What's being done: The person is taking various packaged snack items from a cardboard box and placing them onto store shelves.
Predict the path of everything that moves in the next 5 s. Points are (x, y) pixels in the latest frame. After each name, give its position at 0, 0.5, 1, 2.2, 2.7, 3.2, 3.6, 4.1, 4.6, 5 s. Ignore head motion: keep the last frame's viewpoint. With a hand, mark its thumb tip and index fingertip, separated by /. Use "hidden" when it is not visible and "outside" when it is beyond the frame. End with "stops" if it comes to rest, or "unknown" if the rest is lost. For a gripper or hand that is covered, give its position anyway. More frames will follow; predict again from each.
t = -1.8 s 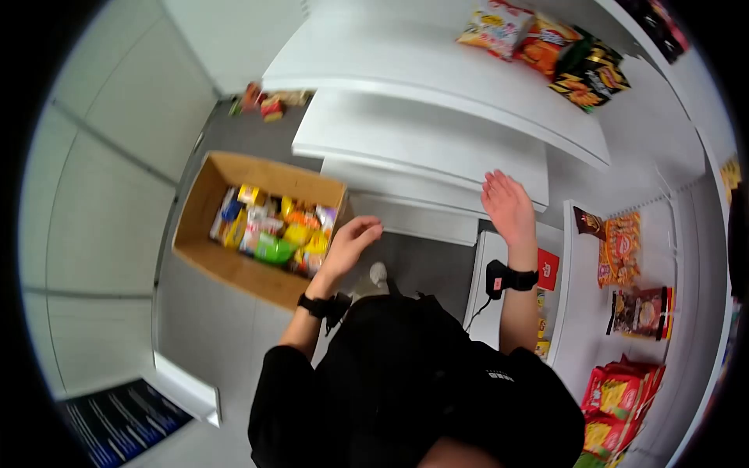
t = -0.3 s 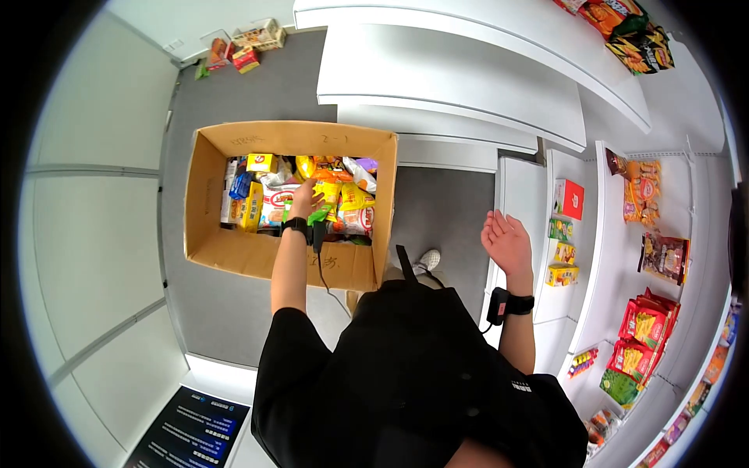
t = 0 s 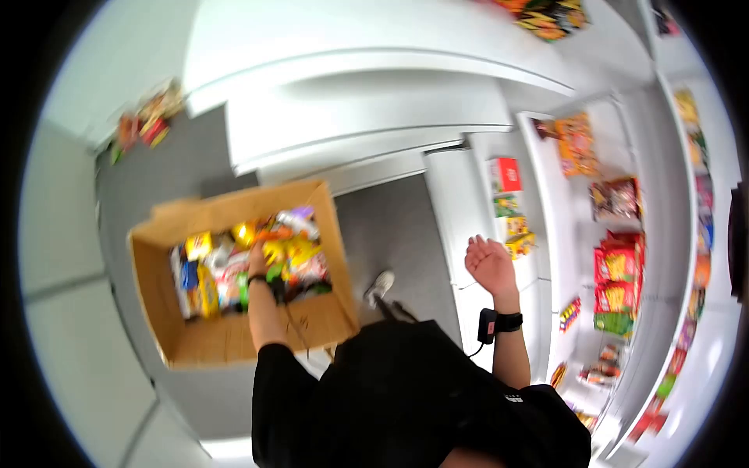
orange potato snack bag: (274, 234) (275, 235) (312, 282) (575, 259) (550, 176) (561, 98) (589, 39) outside outside outside
left hand: (261, 238)/(264, 236) (264, 244)/(258, 243) (260, 280)/(270, 283) (567, 284)/(551, 259) (537, 201)/(525, 182) (517, 130)/(512, 100) (530, 94)/(516, 38) (507, 87)/(490, 40) (503, 90)/(489, 45) (502, 95)/(488, 51)
right hand: (491, 241)/(480, 238) (506, 252)/(497, 248) (480, 240)/(468, 239) (569, 271)/(562, 253) (551, 203)/(540, 184) (573, 120)/(564, 98) (579, 50)/(571, 40) outside outside outside

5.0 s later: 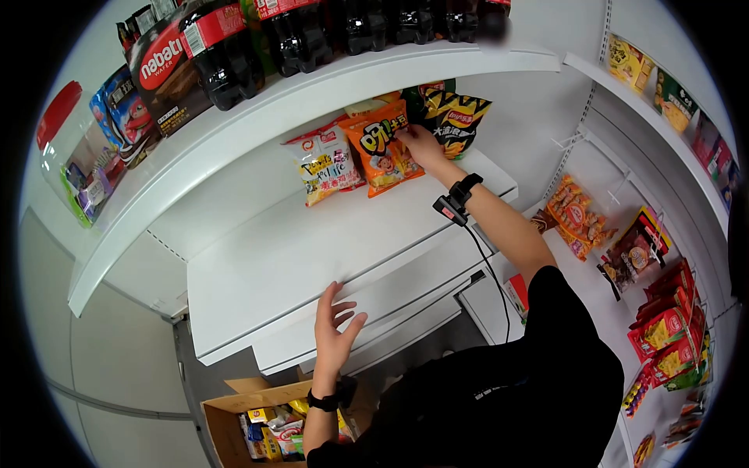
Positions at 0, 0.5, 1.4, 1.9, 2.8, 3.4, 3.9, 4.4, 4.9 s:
green Lay's chip bag: (306, 446) (306, 446) (306, 446) (306, 446) (312, 443) (307, 440) outside outside (471, 410)
left hand: (363, 317)/(335, 283) (361, 336)/(335, 306) (355, 454)/(349, 444) (315, 460)/(320, 458) (297, 433)/(300, 435) (291, 438)/(294, 437) outside (425, 465)/(427, 463) (405, 421)/(407, 398)
right hand: (396, 132)/(401, 134) (409, 155)/(419, 140) (412, 389)/(401, 387) (430, 425)/(421, 423) (387, 445)/(381, 443) (388, 441)/(381, 440) (406, 451)/(398, 447) (481, 457)/(466, 442) (500, 404)/(488, 388)

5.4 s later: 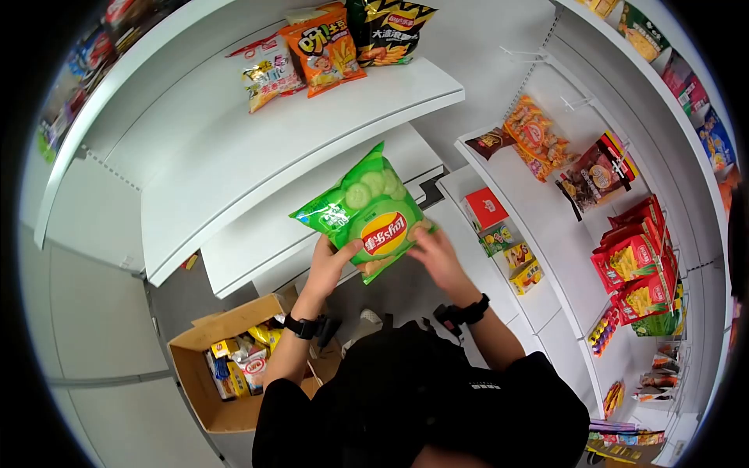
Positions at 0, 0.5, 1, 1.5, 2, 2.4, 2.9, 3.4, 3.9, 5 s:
green Lay's chip bag: (366, 215) (389, 159) (404, 111) (409, 121) (426, 70) (403, 41) stops
left hand: (358, 239)/(353, 222) (380, 183)/(370, 160) (393, 135)/(372, 114) (390, 138)/(372, 115) (375, 132)/(360, 113) (364, 150)/(356, 136) (363, 154)/(358, 142) (353, 177)/(347, 171) (312, 327)/(309, 320) (223, 368)/(228, 362)
right hand: (419, 230)/(417, 215) (419, 166)/(417, 155) (427, 132)/(409, 131) (451, 105)/(446, 79) (449, 69)/(440, 59) (418, 33)/(414, 27) (420, 34)/(417, 29) (457, 56)/(454, 53) (353, 204)/(347, 208) (351, 266)/(344, 269)

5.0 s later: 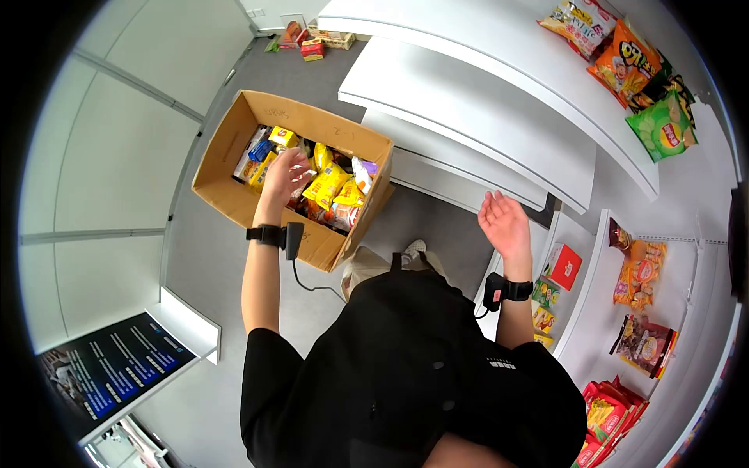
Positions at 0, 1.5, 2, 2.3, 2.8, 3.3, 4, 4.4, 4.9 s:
yellow Lay's chip bag: (349, 195) (347, 183) (338, 183) (352, 187) (501, 268) (533, 292) (541, 186) (576, 37) outside
left hand: (293, 149)/(301, 150) (340, 180)/(342, 183) (315, 175)/(318, 174) (314, 182)/(320, 179) (436, 229)/(448, 222) (514, 252)/(509, 227) (501, 204)/(501, 181) (452, 136)/(449, 93) (380, 123)/(370, 95)
right hand: (505, 199)/(496, 194) (493, 231)/(485, 224) (502, 232)/(491, 226) (502, 246)/(492, 240) (473, 270)/(489, 225) (516, 280)/(514, 252) (550, 190)/(551, 160) (590, 48)/(580, 45) outside

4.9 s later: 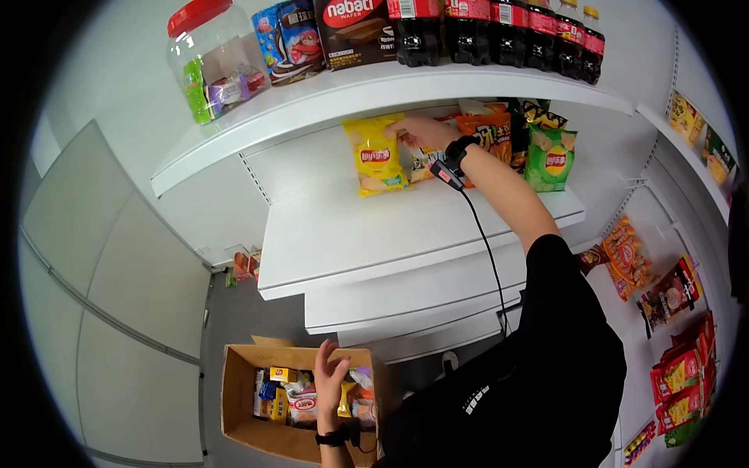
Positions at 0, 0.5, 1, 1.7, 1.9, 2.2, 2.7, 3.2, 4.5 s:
left hand: (346, 362)/(328, 342) (350, 359)/(340, 343) (336, 372)/(334, 363) (274, 399)/(283, 386) (293, 402)/(303, 397) (329, 409)/(333, 411) (317, 398)/(321, 405) (329, 403)/(328, 400) (322, 407)/(325, 405)
right hand: (387, 129)/(386, 134) (396, 127)/(396, 118) (402, 128)/(399, 120) (436, 322)/(427, 323) (426, 372)/(420, 374) (432, 400)/(427, 402) (399, 391)/(392, 394) (373, 387)/(369, 396) (375, 429)/(377, 395)

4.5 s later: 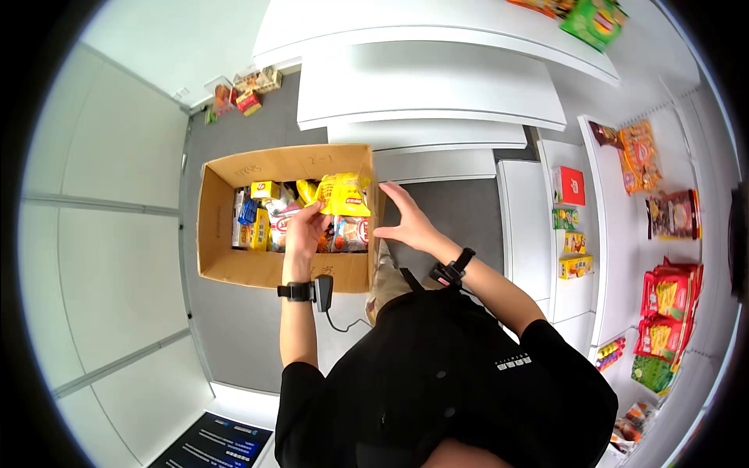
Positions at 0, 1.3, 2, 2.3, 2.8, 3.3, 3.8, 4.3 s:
yellow Lay's chip bag: (343, 194) (499, 121) outside outside outside outside hidden hidden
left hand: (314, 203)/(318, 201) (489, 139)/(481, 121) (380, 96)/(377, 80) (363, 97)/(359, 85) (363, 93)/(364, 85) (349, 149)/(353, 148) (291, 248)/(296, 243) (264, 267)/(269, 270)
right hand: (378, 231)/(384, 185) (518, 131)/(507, 109) outside outside outside (506, 27)/(490, 22) (527, 163)/(508, 157) (526, 225)/(510, 219)

